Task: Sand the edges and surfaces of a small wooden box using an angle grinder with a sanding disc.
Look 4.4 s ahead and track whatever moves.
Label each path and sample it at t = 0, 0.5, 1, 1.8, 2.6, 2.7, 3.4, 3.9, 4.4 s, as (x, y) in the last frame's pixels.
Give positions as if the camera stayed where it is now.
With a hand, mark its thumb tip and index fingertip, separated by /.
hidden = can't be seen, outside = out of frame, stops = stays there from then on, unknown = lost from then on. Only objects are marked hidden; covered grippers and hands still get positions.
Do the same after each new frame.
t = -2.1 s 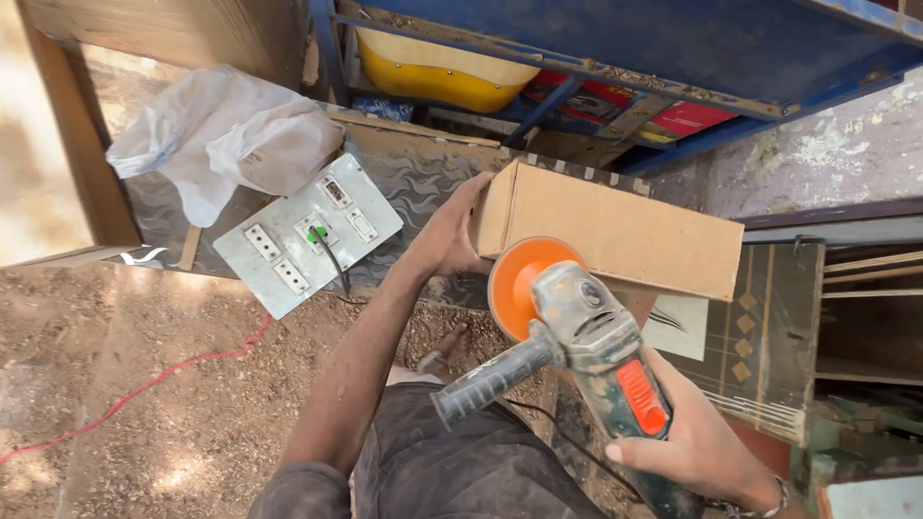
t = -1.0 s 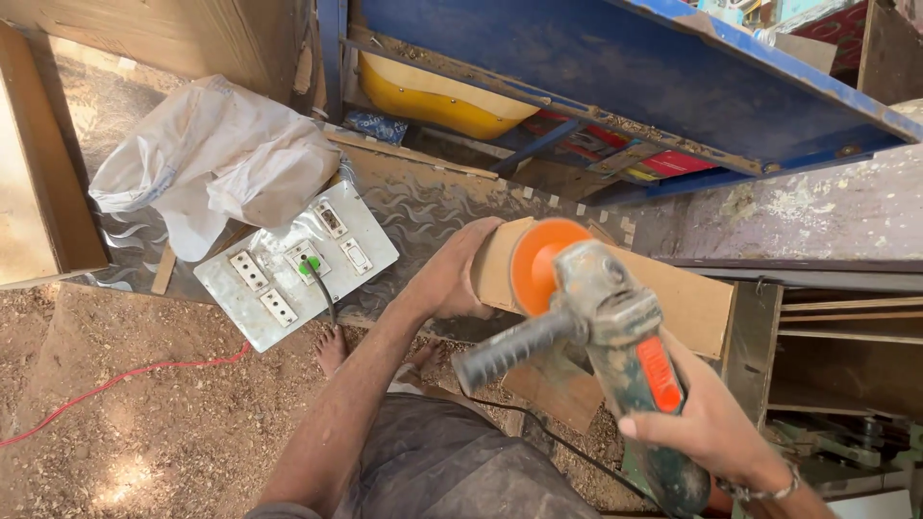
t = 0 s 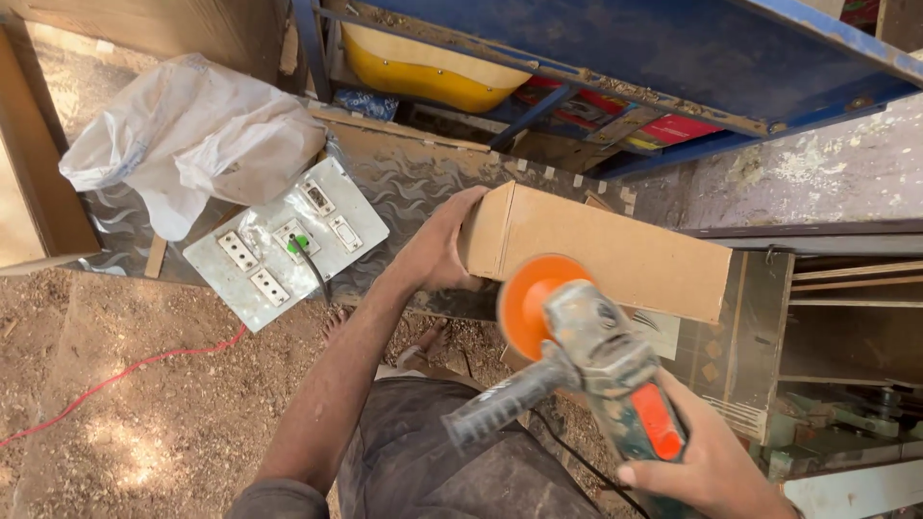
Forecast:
angle grinder with orange disc: (617, 369) (599, 309) (596, 368) (614, 375) (697, 405) (641, 391) (667, 391) (647, 397) (656, 389)
small wooden box: (603, 248) (611, 255) (601, 254) (601, 258) (597, 264) stops
right hand: (623, 465)/(619, 363) (597, 411)/(598, 309) (604, 468)/(606, 351) (617, 477)/(619, 367) (670, 487)/(679, 424) (629, 482)/(633, 394) (653, 477)/(662, 389) (631, 487)/(633, 409) (638, 476)/(650, 392)

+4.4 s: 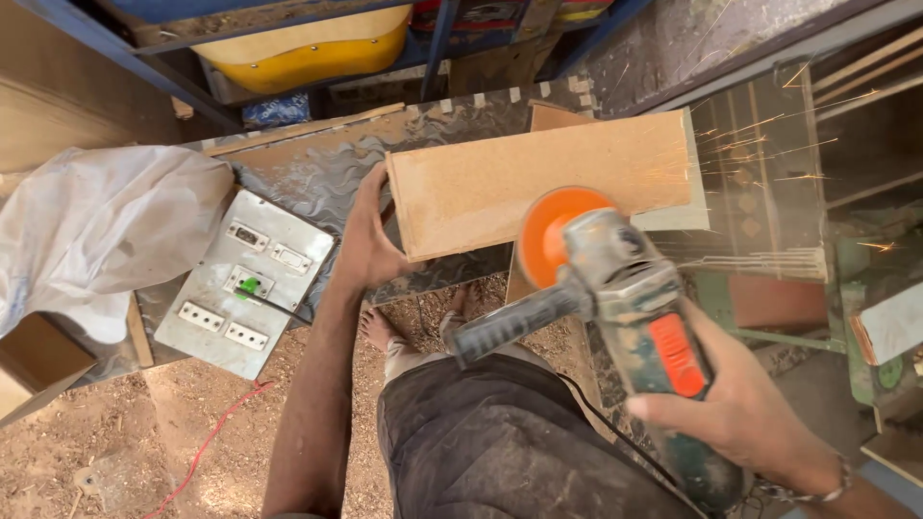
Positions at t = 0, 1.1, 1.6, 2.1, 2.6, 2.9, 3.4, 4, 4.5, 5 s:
angle grinder with orange disc: (637, 300) (641, 317) (672, 317) (654, 322) (713, 316) (737, 309) (692, 320) (694, 329) (706, 327) (696, 338)
small wooden box: (539, 183) (527, 187) (526, 190) (518, 195) (516, 193) (512, 195) (496, 202) (494, 200) (473, 212) (470, 213)
left hand: (430, 262)/(391, 157) (440, 246)/(393, 160) (438, 246)/(397, 167) (439, 257)/(408, 180) (436, 256)/(402, 178) (432, 257)/(403, 182) (420, 273)/(405, 217) (417, 268)/(393, 207) (401, 279)/(384, 219) (395, 278)/(375, 212)
right hand: (633, 407)/(638, 302) (641, 417)/(653, 306) (662, 415)/(673, 341) (657, 420)/(660, 315) (701, 407)/(702, 321) (717, 398)/(716, 346) (689, 413)/(681, 324) (685, 423)/(689, 358) (705, 420)/(690, 338) (696, 433)/(695, 349)

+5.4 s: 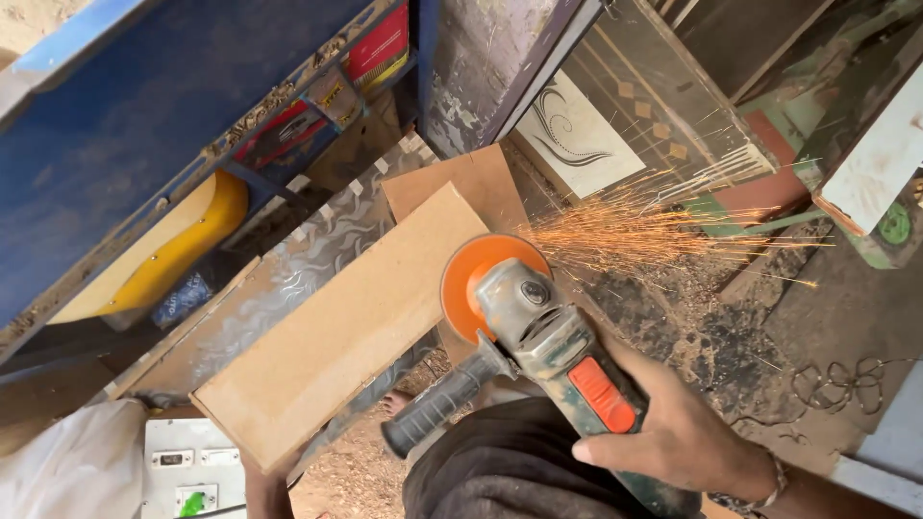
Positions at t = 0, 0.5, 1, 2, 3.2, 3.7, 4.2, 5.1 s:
angle grinder with orange disc: (555, 349) (536, 358) (518, 388) (503, 387) (371, 401) (326, 345) (637, 200) (738, 299)
small wooden box: (346, 324) (351, 319) (358, 318) (366, 299) (371, 250) (359, 268) (360, 261) (382, 190)
left hand: (324, 415)/(283, 379) (322, 415)/(283, 374) (318, 417)/(274, 369) (315, 398)/(276, 359) (304, 381)/(225, 320) (293, 389)/(216, 330) (312, 395)/(223, 333) (362, 292)/(224, 166)
right hand: (582, 450)/(575, 324) (569, 462)/(556, 329) (559, 489)/(520, 359) (550, 482)/(511, 342) (427, 490)/(384, 359) (379, 445)/(347, 324) (653, 259)/(627, 221) (759, 335)/(710, 273)

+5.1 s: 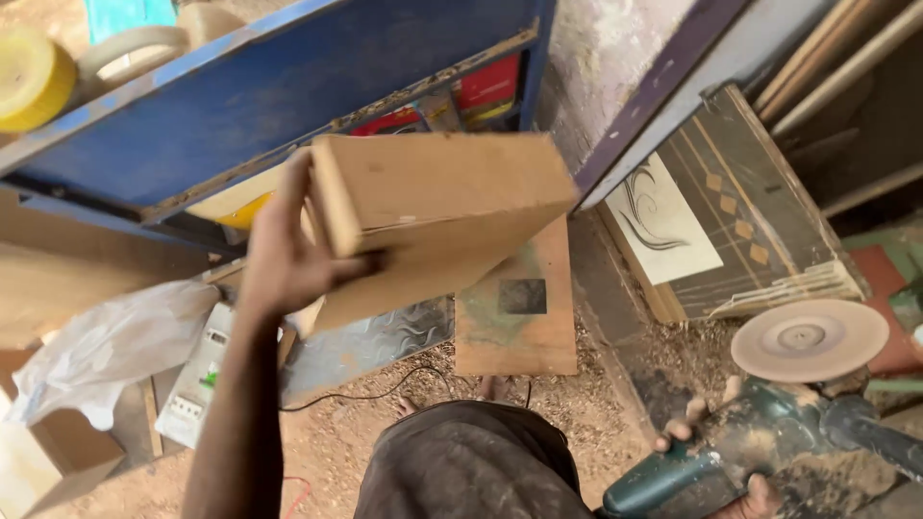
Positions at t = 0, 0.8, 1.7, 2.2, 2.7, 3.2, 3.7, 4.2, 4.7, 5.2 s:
angle grinder with orange disc: (750, 430) (633, 380) (494, 349) (416, 332) (286, 328) (283, 308) (282, 317) (298, 344) (287, 303) (301, 326)
small wooden box: (440, 209) (342, 257) (345, 258) (338, 241) (359, 229) (361, 231) (358, 230) (363, 229) (356, 233) (356, 237)
left hand: (390, 267)/(337, 153) (266, 356)/(198, 279) (449, 477)/(469, 422) (264, 333)/(204, 253) (267, 307)/(226, 250) (267, 311)/(224, 251) (264, 311)/(225, 252) (271, 307)/(229, 250) (266, 320)/(225, 254) (266, 320)/(227, 254)
right hand: (758, 471)/(731, 398) (650, 430)/(612, 348) unknown

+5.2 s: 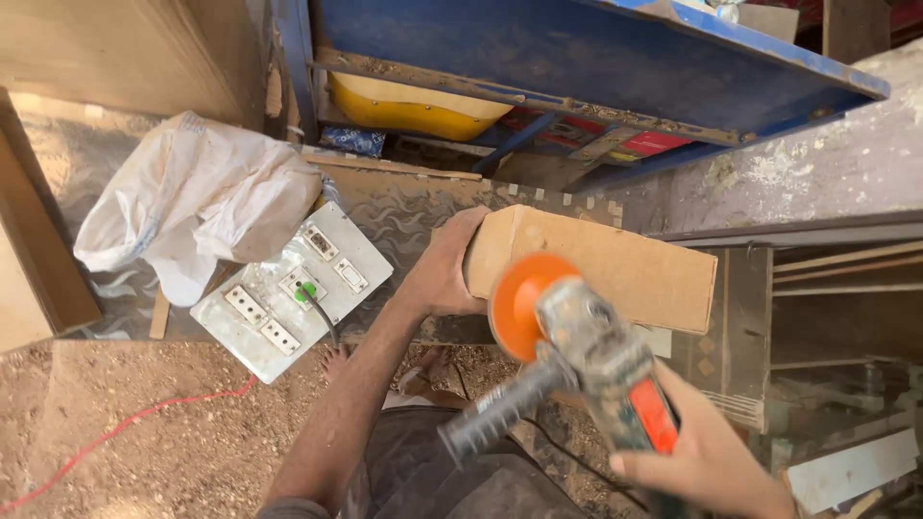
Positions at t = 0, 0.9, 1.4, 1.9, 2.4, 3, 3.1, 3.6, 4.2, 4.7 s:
angle grinder with orange disc: (617, 368) (601, 339) (624, 406) (615, 398) (599, 376) (689, 426) (679, 427) (624, 411) (674, 435) (728, 446)
small wooden box: (598, 267) (600, 271) (597, 273) (594, 273) (594, 276) (586, 282) (583, 282) (585, 284) (577, 284) (573, 282)
right hand: (612, 458)/(613, 361) (607, 440)/(599, 337) (624, 496)/(624, 386) (616, 488)/(623, 376) (611, 475)/(611, 350) (666, 504)/(677, 431) (656, 511)/(666, 434) (628, 500)/(642, 382) (657, 512)/(676, 428) (690, 508)/(710, 458)

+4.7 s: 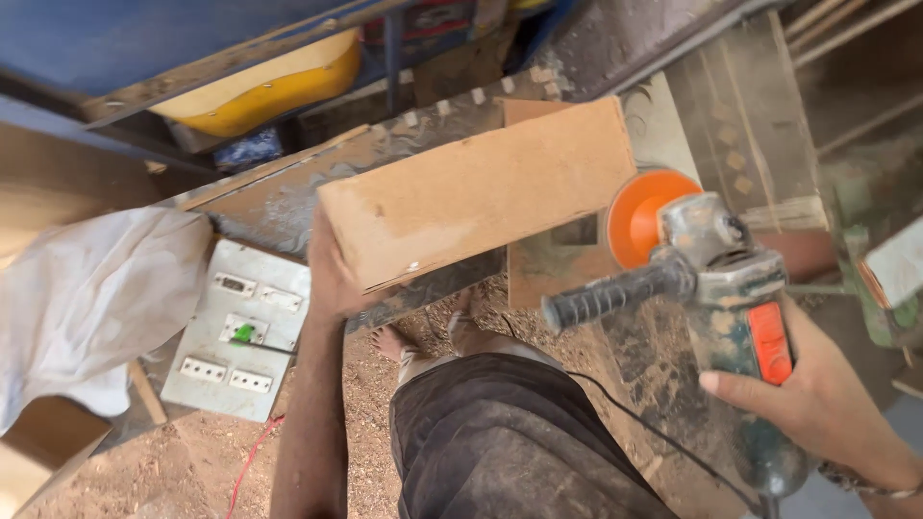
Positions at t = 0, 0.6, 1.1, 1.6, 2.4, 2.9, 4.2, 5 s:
angle grinder with orange disc: (736, 290) (544, 336) (630, 324) (722, 310) (663, 304) (652, 325) (680, 204) (699, 224)
small wooden box: (482, 192) (484, 187) (486, 195) (476, 201) (481, 203) (466, 210) (450, 203) (450, 201)
left hand: (409, 276)/(353, 190) (412, 266)/(343, 182) (409, 268)/(356, 193) (407, 286)/(351, 206) (414, 292)/(361, 212) (410, 285)/(385, 234) (391, 269)/(342, 192) (383, 267)/(329, 185)
right hand: (704, 382)/(723, 308) (573, 435)/(565, 281) (636, 423)/(649, 284) (698, 399)/(716, 323) (662, 408)/(679, 278) (668, 425)/(679, 305) (674, 299)/(684, 200) (696, 322)/(703, 232)

